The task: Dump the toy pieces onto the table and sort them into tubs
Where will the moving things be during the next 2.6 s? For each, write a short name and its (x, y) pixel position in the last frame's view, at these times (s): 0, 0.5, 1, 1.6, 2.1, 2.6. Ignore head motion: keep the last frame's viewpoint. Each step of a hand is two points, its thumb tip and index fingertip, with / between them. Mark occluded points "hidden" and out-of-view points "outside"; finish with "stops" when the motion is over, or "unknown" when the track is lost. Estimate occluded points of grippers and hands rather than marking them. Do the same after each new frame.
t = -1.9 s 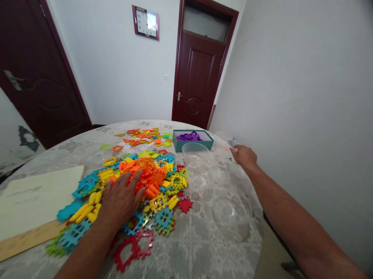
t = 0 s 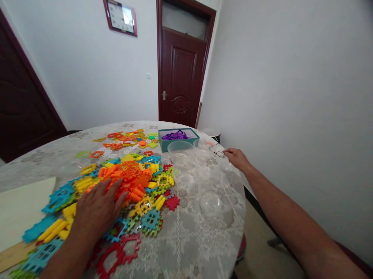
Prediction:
teal cardboard box: (178, 139) (178, 139) (178, 139) (176, 140) (176, 140) (179, 129)
left hand: (124, 192)/(121, 182) (122, 194)/(119, 180) (120, 195)/(117, 185) (122, 198)/(121, 184) (125, 200)/(123, 186) (126, 199)/(124, 184)
right hand: (226, 153)/(223, 153) (236, 165)/(230, 160) (229, 160)/(225, 157) (190, 140)/(187, 140) (188, 142)/(188, 143) (188, 131)/(188, 130)

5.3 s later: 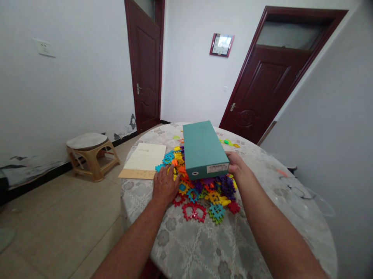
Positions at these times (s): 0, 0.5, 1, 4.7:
teal cardboard box: (204, 149) (199, 146) (242, 118) (252, 154)
right hand: (216, 154)/(212, 154) (212, 150)/(208, 148) (257, 126)/(251, 127) (288, 248)/(317, 243)

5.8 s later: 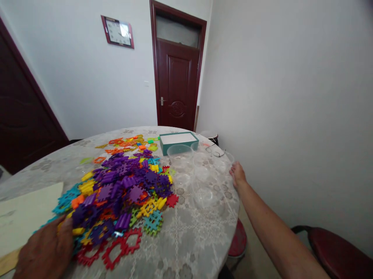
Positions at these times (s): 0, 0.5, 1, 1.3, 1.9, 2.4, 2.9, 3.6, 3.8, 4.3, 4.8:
pile of colorful toy pieces: (117, 194) (117, 194) (117, 194) (117, 194) (123, 190) (123, 185) (122, 186) (125, 192) (122, 193) (128, 189) (125, 183)
red gear-edged toy frames: (122, 247) (122, 247) (122, 247) (122, 247) (122, 247) (122, 247) (122, 247) (122, 247) (122, 247) (129, 235) hidden

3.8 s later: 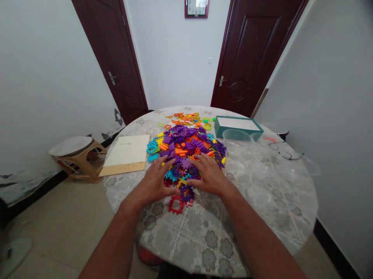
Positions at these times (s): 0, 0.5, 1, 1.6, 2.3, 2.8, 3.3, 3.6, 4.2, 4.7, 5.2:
yellow gear-edged toy piece: hidden hidden hidden hidden hidden hidden hidden hidden hidden (213, 170) (204, 174)
red gear-edged toy frames: (179, 204) (188, 186) hidden hidden hidden hidden hidden hidden hidden hidden (181, 200)
left hand: (177, 189)/(175, 161) (188, 192)/(185, 168) (190, 166)/(190, 158) (187, 168)/(188, 164) (193, 174)/(195, 169) (193, 175)/(191, 176) (197, 182)/(202, 173) (201, 185)/(200, 174) (199, 184)/(202, 174) (197, 180)/(198, 177) (194, 172)/(195, 165)
right hand: (189, 182)/(189, 161) (198, 172)/(192, 163) (203, 158)/(203, 149) (207, 159)/(199, 151) (215, 167)/(209, 164) (207, 184)/(206, 169) (207, 181)/(206, 166) (210, 180)/(207, 168) (214, 178)/(212, 166) (213, 178)/(212, 164) (206, 182)/(204, 168)

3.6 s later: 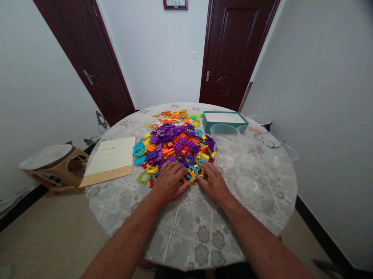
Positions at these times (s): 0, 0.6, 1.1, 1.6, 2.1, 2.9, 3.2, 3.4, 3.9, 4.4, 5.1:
yellow gear-edged toy piece: hidden hidden (202, 167) (193, 172) (191, 169) (189, 173) (193, 175) (202, 168) (197, 173) (226, 131) hidden
left hand: (190, 184)/(189, 173) (188, 183)/(191, 172) (187, 179)/(187, 175) (182, 171)/(183, 164) (182, 168)/(182, 162) (187, 173)/(188, 166) (187, 176)/(189, 169) (175, 167)/(177, 162) (140, 156)/(140, 152) (147, 157)/(147, 153) (150, 159)/(153, 155)
right hand: (199, 177)/(196, 165) (203, 174)/(201, 163) (202, 175)/(200, 162) (195, 180)/(192, 166) (194, 178)/(193, 165) (193, 182)/(191, 167) (197, 176)/(194, 172) (205, 170)/(204, 167) (202, 172)/(202, 172) (230, 131)/(230, 129) (187, 185)/(184, 182)

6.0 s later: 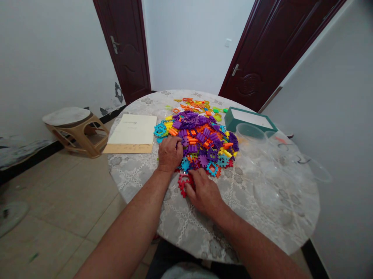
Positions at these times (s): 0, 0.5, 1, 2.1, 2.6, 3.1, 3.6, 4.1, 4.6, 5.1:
red gear-edged toy frames: (185, 184) (188, 186) (282, 178) hidden (269, 189) stops
left hand: (179, 143)/(182, 142) (181, 144)/(183, 142) (195, 152)/(196, 147) (207, 166)/(208, 164) (203, 162)/(206, 160) (202, 162)/(207, 154) (208, 163)/(211, 153) (209, 160)/(207, 148) (210, 159)/(207, 150) (213, 165)/(211, 159)
right hand: (188, 183)/(188, 174) (193, 188)/(189, 176) (283, 179)/(277, 177) (246, 178)/(241, 171) (223, 165)/(224, 154) (227, 161)/(224, 163) (227, 159)/(223, 161) (223, 161)/(221, 163) (221, 162)/(219, 166) (217, 167)/(215, 164)

